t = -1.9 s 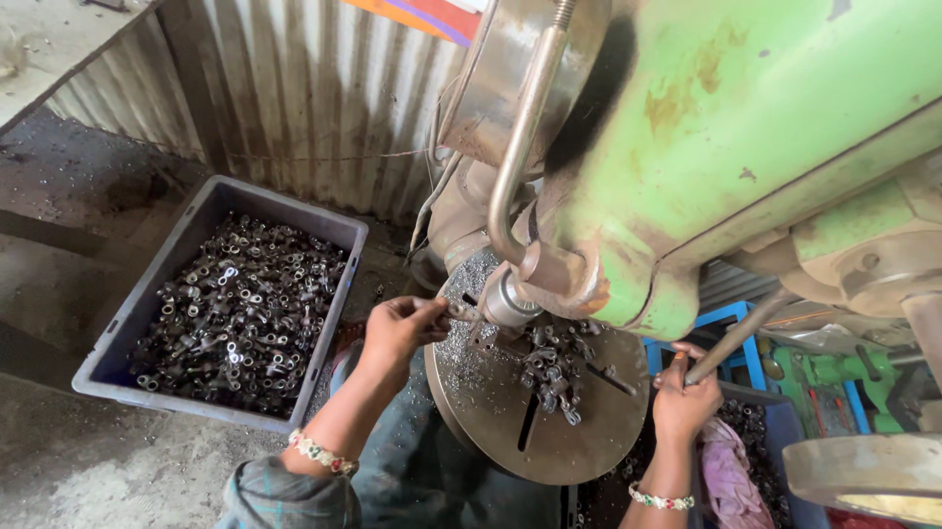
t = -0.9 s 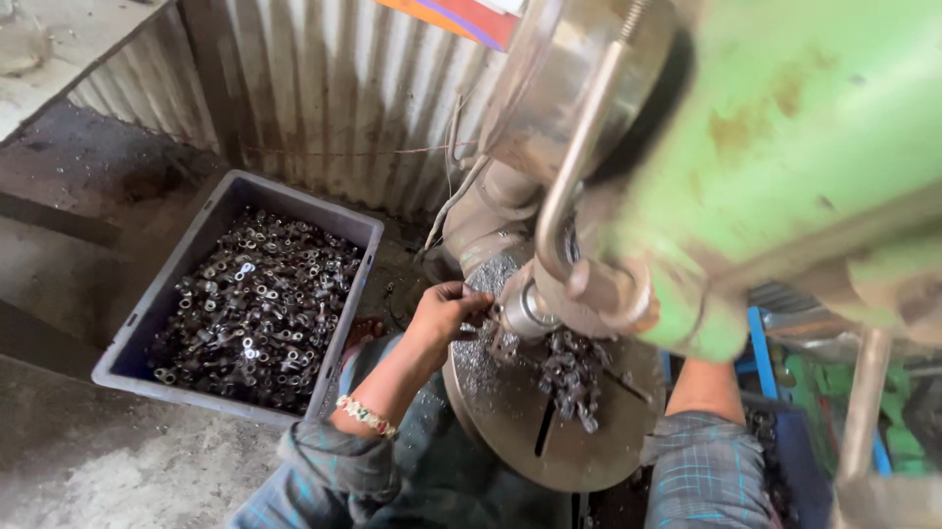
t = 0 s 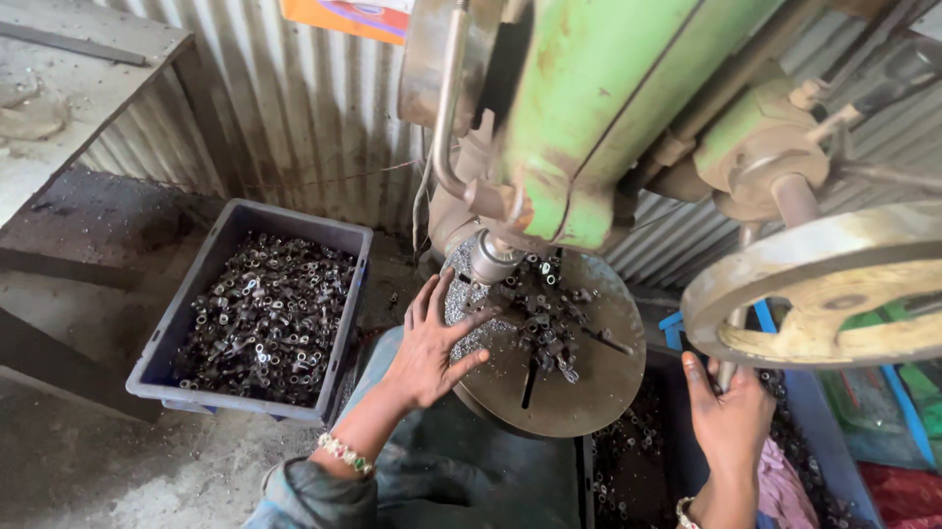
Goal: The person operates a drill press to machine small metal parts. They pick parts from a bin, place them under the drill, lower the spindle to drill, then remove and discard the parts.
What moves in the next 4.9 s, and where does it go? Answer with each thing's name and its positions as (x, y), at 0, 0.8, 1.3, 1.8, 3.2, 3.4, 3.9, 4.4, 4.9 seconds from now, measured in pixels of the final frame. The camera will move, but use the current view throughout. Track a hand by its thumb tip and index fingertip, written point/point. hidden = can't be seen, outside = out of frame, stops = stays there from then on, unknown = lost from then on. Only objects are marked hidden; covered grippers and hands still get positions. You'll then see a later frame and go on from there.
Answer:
drill press feed lever: (734, 316) (737, 312) (736, 311) (734, 326) (760, 309) (743, 301) (736, 296) (729, 291) (729, 291)
left hand: (488, 351)/(491, 307) (466, 313)/(480, 296) (391, 281)/(359, 275) (536, 370)/(558, 341) (477, 283)/(476, 279) (475, 278)/(480, 272) (472, 284)/(472, 281) (450, 272)/(449, 276) (466, 266)/(461, 283)
right hand: (687, 359)/(711, 369) (688, 360)/(711, 366) (687, 362)/(709, 363) (687, 359)/(714, 370) (704, 363)/(729, 380) (682, 332)/(701, 345) (646, 192)/(651, 189) (680, 312)/(674, 311) (680, 324)/(674, 322)

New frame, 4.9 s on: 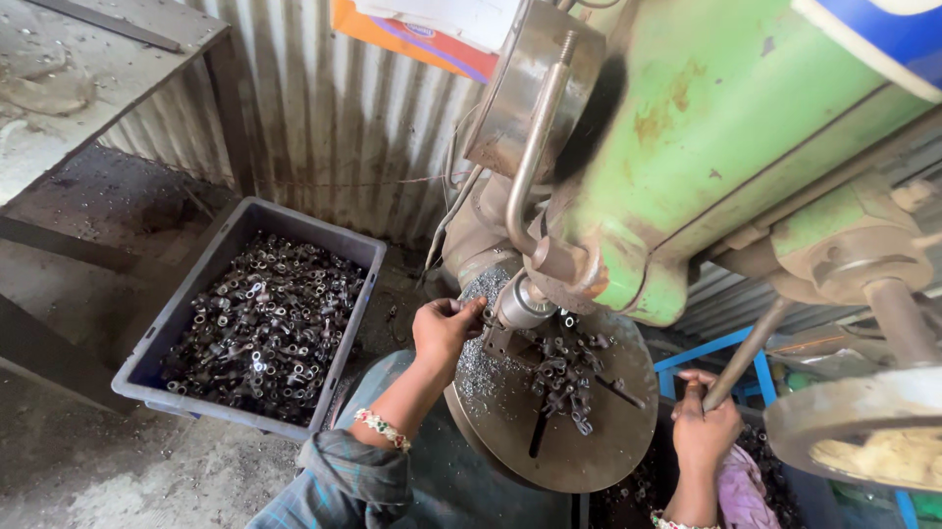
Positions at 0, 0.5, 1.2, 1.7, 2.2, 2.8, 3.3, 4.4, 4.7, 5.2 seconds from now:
drill press feed lever: (745, 354) (746, 349) (747, 342) (721, 348) (740, 343) (755, 347) hidden (752, 348) (749, 345) (743, 340)
small metal eyelet part: hidden hidden hidden hidden (449, 379) (484, 316) (497, 318) (489, 318) (494, 325) (442, 293)
left hand: (481, 298)/(474, 314) (494, 305)/(483, 318) (428, 346)/(423, 348) (556, 401)/(550, 382) (456, 389)/(454, 365) (484, 319)/(486, 313) (495, 320)/(500, 316) (487, 301)/(476, 316) (494, 311)/(478, 329) (433, 282)/(434, 296)
right hand: (691, 381)/(684, 378) (684, 240)/(681, 250) (681, 374)/(694, 373) (675, 362)/(689, 363) (678, 366)/(692, 367) (687, 367)/(701, 369) (684, 269)/(700, 262) (694, 370)/(691, 365) (679, 279)/(683, 277) (679, 356)/(673, 349)

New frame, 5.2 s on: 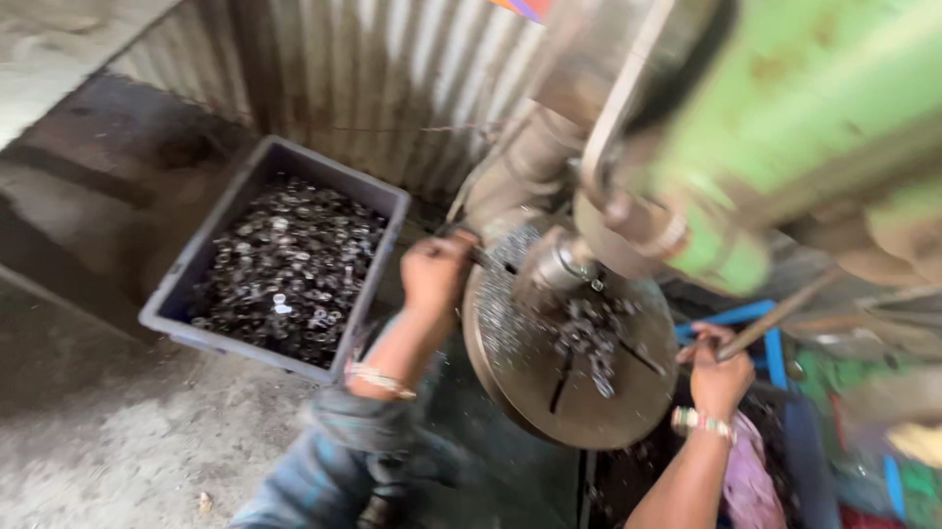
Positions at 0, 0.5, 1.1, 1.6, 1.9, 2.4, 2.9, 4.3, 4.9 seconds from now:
drill press feed lever: (774, 316) (736, 292) (686, 261) hidden hidden hidden hidden hidden hidden
small metal eyelet part: hidden hidden hidden (454, 298) (473, 270) hidden hidden hidden (326, 205)
left hand: (460, 235)/(459, 250) (536, 404)/(547, 386) (558, 377)/(568, 362) (458, 311)/(455, 288) (469, 274)/(468, 257) (464, 270)/(469, 258) (443, 276)/(449, 255) (463, 254)/(461, 257) (346, 229)/(336, 235)
right hand: (704, 327)/(698, 320) (654, 348)/(669, 351) (647, 325)/(664, 330) (665, 343)/(678, 338) (660, 342)/(675, 351) (664, 357)/(683, 341) (697, 242)/(726, 233) (712, 212)/(730, 203) (681, 342)/(690, 323)

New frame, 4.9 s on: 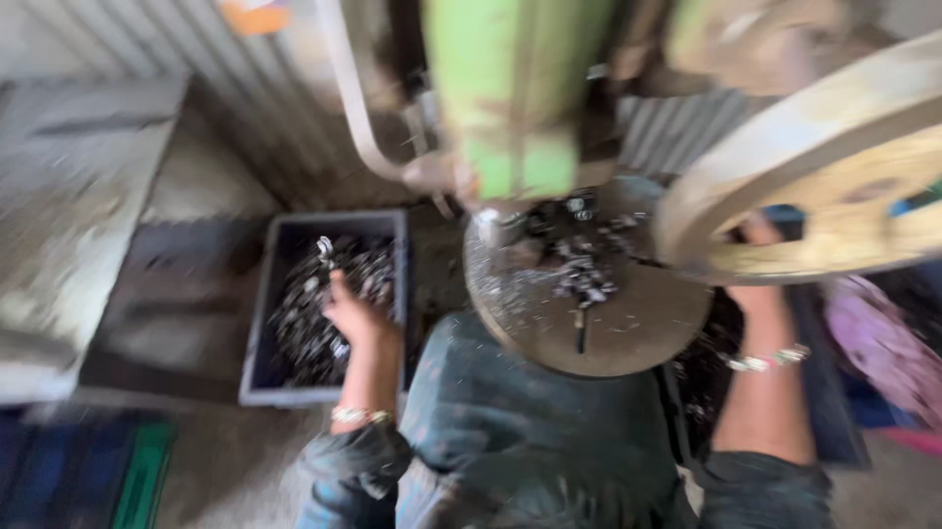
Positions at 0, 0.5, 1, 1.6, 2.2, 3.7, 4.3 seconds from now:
drill press feed lever: hidden hidden hidden (762, 165) (720, 133) (721, 136) (774, 128)
small metal eyelet part: hidden hidden (524, 314) (487, 244) (477, 249) (493, 252) (478, 240)
left hand: (348, 263)/(347, 271) (598, 305)/(604, 275) (541, 317)/(528, 296) (476, 249)/(479, 238) (484, 251)/(483, 246) (485, 236)/(487, 251) (474, 219)/(474, 236)
right hand: (708, 222)/(712, 199) (688, 202)/(699, 185) (690, 197)/(719, 175) (704, 206)/(717, 202) (692, 105)/(698, 110) (692, 117)/(697, 112) (709, 205)/(707, 196)

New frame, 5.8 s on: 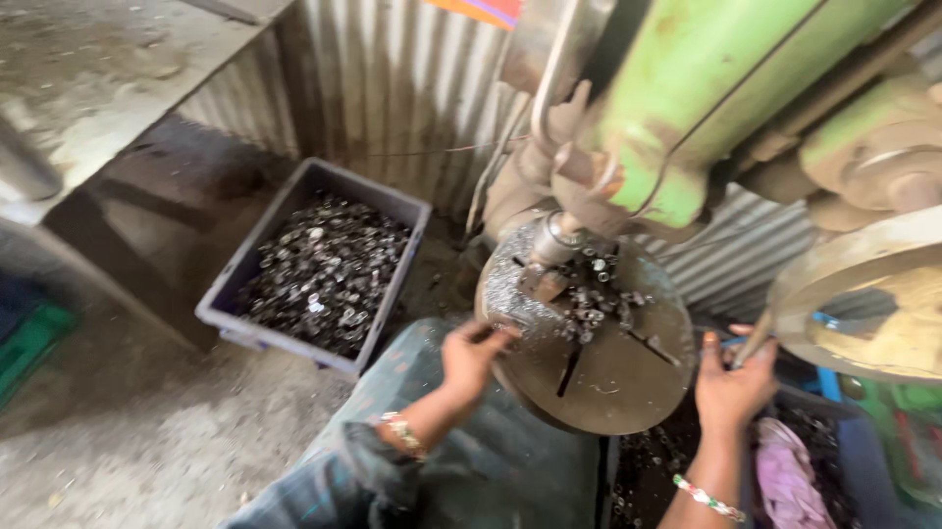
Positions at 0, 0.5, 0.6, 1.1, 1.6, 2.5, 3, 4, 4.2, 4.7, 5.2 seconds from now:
drill press feed lever: (757, 335) (794, 310) (795, 314) (758, 296) (767, 249) (791, 316) hidden hidden (751, 238) (784, 289) (790, 292)
small metal eyelet part: (497, 331) (514, 268) (509, 263) (522, 271) (520, 268) (519, 272) (523, 270) (514, 275) (510, 272) (514, 273) (499, 262)
left hand: (515, 329)/(518, 320) (508, 279)/(510, 261) (505, 279)/(508, 260) (514, 266)/(522, 263) (517, 263)/(521, 260) (517, 253)/(509, 271) stops
right hand: (709, 337)/(737, 332) (717, 340)/(742, 339) (719, 341)/(744, 340) (724, 275)/(743, 267) (719, 221)/(724, 219) (727, 339)/(727, 333) (717, 212)/(725, 211) (729, 215)/(741, 225) (748, 208)/(754, 226) (734, 280)/(729, 298) (754, 160)/(753, 181)

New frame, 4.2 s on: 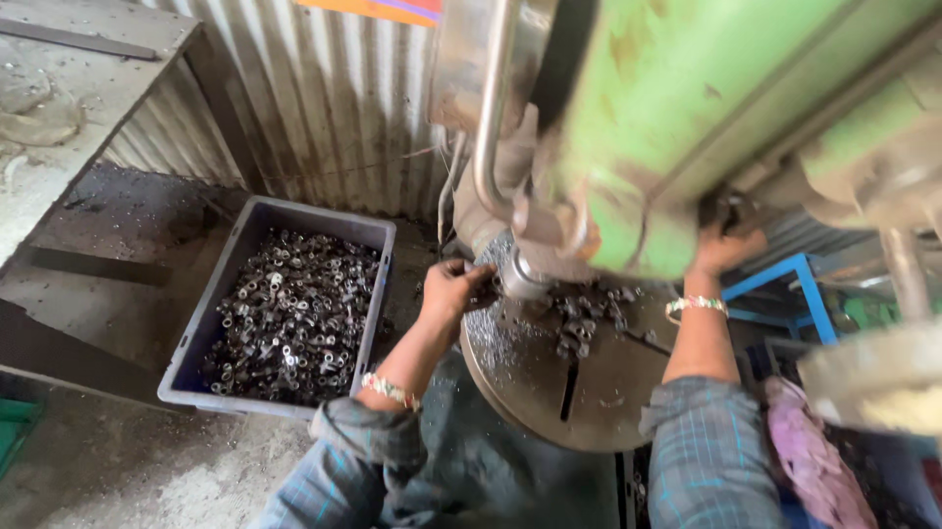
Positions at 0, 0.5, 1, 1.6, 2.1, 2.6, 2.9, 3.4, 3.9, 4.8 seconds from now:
drill press feed lever: (732, 210) (773, 258) (779, 259) (787, 260) (776, 261) (774, 263) (780, 259) (774, 256) (779, 261) (789, 269)
small metal eyelet part: (487, 288) (491, 287) (474, 282) (449, 273) (467, 330) (438, 357) (413, 355) hidden hidden hidden
left hand: (494, 263)/(488, 275) (488, 265)/(485, 282) (496, 263)/(488, 279) (420, 270)/(427, 285) (435, 313)/(442, 329) (433, 337)/(427, 325) (409, 318)/(392, 308) (508, 375)/(501, 354) (560, 350)/(549, 349) (494, 293)/(494, 277)
right hand: (723, 179)/(733, 197) (720, 255)/(717, 274) (723, 129)/(725, 150) (717, 313)/(735, 321) (710, 290)/(725, 300) (711, 290)/(726, 302) (714, 289)/(727, 299) (706, 289)/(727, 293) (703, 288)/(721, 298) (717, 296)/(736, 303)

